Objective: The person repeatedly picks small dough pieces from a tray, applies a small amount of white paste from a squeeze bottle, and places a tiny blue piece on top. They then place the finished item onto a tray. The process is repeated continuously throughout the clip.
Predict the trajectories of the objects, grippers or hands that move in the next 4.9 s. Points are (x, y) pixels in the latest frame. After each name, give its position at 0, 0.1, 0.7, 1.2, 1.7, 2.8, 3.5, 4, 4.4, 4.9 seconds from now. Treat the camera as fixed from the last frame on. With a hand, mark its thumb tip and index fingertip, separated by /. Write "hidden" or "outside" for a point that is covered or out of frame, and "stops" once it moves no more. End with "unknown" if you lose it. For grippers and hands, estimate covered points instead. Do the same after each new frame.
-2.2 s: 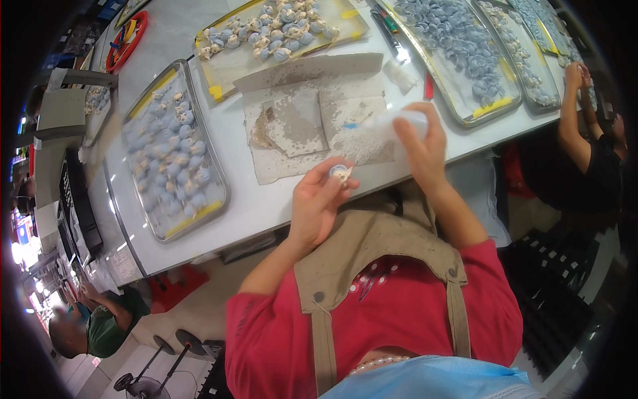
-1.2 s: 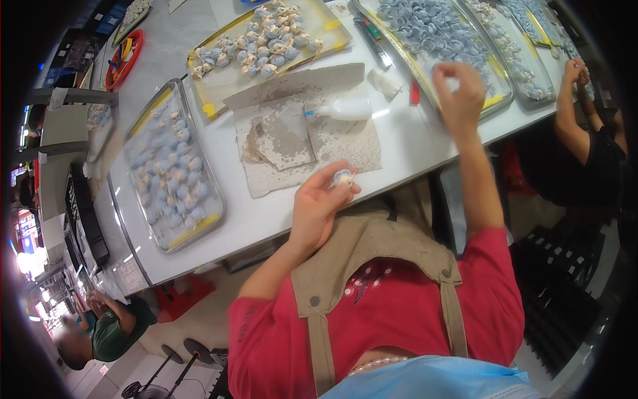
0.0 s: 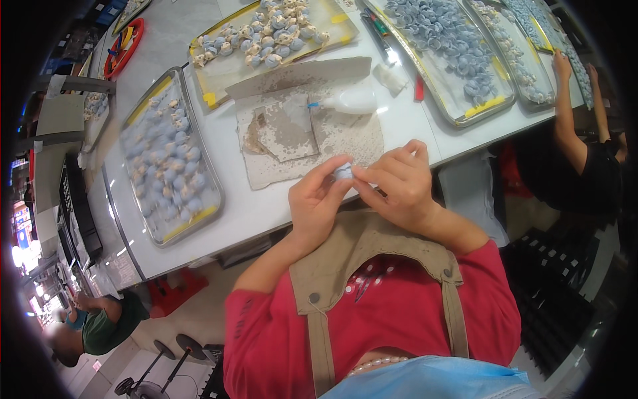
white squeeze bottle with blue nozzle: (352, 101) (352, 101) (352, 101) (352, 101) (352, 101) (352, 101) (352, 101) (352, 106) (351, 111) (389, 134)
small cream and blue dough piece: (343, 175) (344, 174) (354, 181) (356, 190) (349, 191) (218, 156) hidden hidden hidden hidden
tiny blue cap piece: (345, 172) (346, 171) (355, 178) (356, 189) (348, 191) (218, 155) hidden hidden hidden hidden
small cream and blue dough piece: hidden hidden hidden hidden hidden hidden (250, 52) (319, 172) (331, 168) (325, 166)
left hand: (347, 183)/(345, 160) (347, 184)/(346, 162) (353, 192)/(356, 166) (351, 200)/(355, 180) (351, 205)/(351, 178) (232, 160)/(219, 147) (252, 58)/(248, 48) (314, 177)/(313, 155) (330, 177)/(334, 157) (325, 176)/(321, 152)
right hand: (364, 180)/(364, 173) (365, 179)/(364, 174) (360, 190)/(342, 160) (359, 196)/(340, 170) (362, 197)/(341, 167) (372, 128)/(368, 113) (377, 105)/(381, 89) (361, 118)/(368, 92) (357, 121)/(364, 100) (390, 138)/(392, 124)

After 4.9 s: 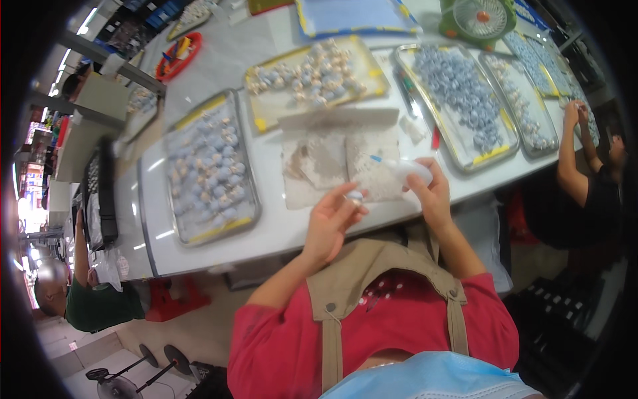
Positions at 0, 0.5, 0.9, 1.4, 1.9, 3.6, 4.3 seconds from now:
white squeeze bottle with blue nozzle: (410, 172) (418, 204) (411, 204) (417, 201) (414, 201) (384, 143) (384, 143)
small cream and blue dough piece: (354, 197) (357, 206) (357, 207) (358, 206) (357, 207) (368, 197) (373, 207)
left hand: (354, 204)/(352, 185) (363, 216)/(356, 194) (365, 217)/(358, 195) (364, 213)/(356, 195) (360, 213)/(353, 196) (371, 207)/(366, 180) (374, 214)/(374, 191)
right hand: (409, 177)/(412, 166) (409, 210)/(425, 195) (400, 212)/(417, 199) (406, 207)/(422, 195) (404, 206)/(418, 194) (380, 205)/(380, 191) (386, 207)/(387, 180)

